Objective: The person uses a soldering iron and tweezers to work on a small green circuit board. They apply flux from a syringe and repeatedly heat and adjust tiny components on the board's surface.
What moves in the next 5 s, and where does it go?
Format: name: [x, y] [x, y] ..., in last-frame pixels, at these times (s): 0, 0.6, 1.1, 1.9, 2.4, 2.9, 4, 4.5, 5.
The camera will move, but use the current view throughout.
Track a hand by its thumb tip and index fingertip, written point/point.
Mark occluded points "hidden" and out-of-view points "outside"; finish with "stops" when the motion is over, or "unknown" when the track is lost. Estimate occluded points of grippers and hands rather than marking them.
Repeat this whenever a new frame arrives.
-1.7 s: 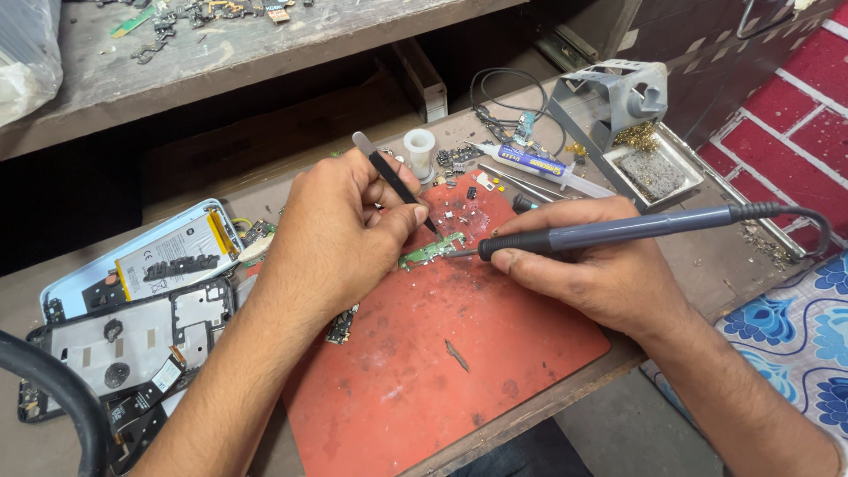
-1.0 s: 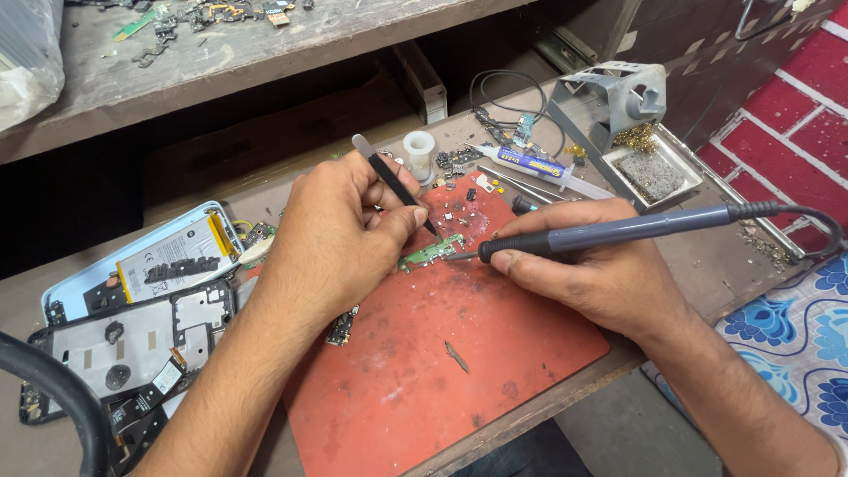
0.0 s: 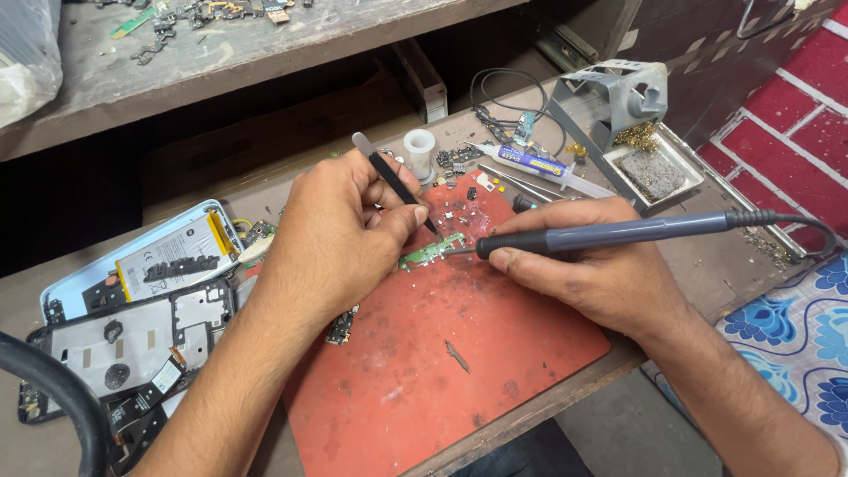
blue-grey soldering iron: [596, 235] [596, 234] [593, 235] [596, 236] [592, 237] [604, 226] [586, 218] stops
left hand: [417, 211]/[410, 205] [414, 211]/[407, 206] [419, 211]/[410, 206] [416, 211]/[410, 206] [416, 210]/[410, 205] [416, 210]/[410, 206] [397, 216]/[389, 211] stops
right hand: [506, 263]/[497, 237] [505, 262]/[496, 237] [502, 264]/[493, 240] [503, 262]/[494, 237] [501, 265]/[492, 240] [506, 245]/[494, 225] [489, 252]/[486, 242] stops

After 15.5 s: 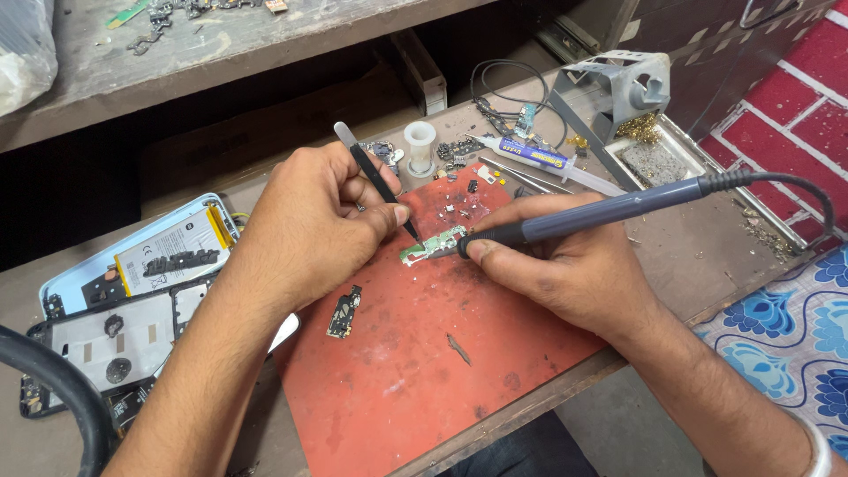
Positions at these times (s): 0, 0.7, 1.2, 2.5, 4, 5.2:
blue-grey soldering iron: [576, 219] [559, 234] [558, 234] [559, 233] [583, 212] [577, 219]
right hand: [479, 255]/[474, 242] [468, 270]/[463, 246] [468, 269]/[463, 246] [468, 270]/[463, 245] [487, 244]/[485, 235] [481, 255]/[478, 241]

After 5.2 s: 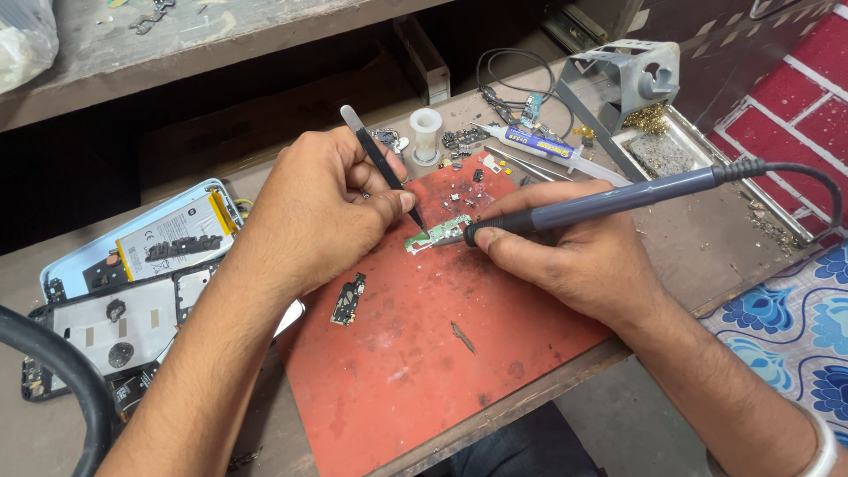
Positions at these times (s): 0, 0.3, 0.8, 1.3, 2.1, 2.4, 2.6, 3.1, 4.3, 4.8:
right hand: [488, 243]/[485, 229] [493, 232]/[494, 222] [494, 233]/[495, 225] [492, 233]/[490, 221] [492, 231]/[490, 223] [494, 232]/[492, 224] [500, 225]/[498, 216] stops

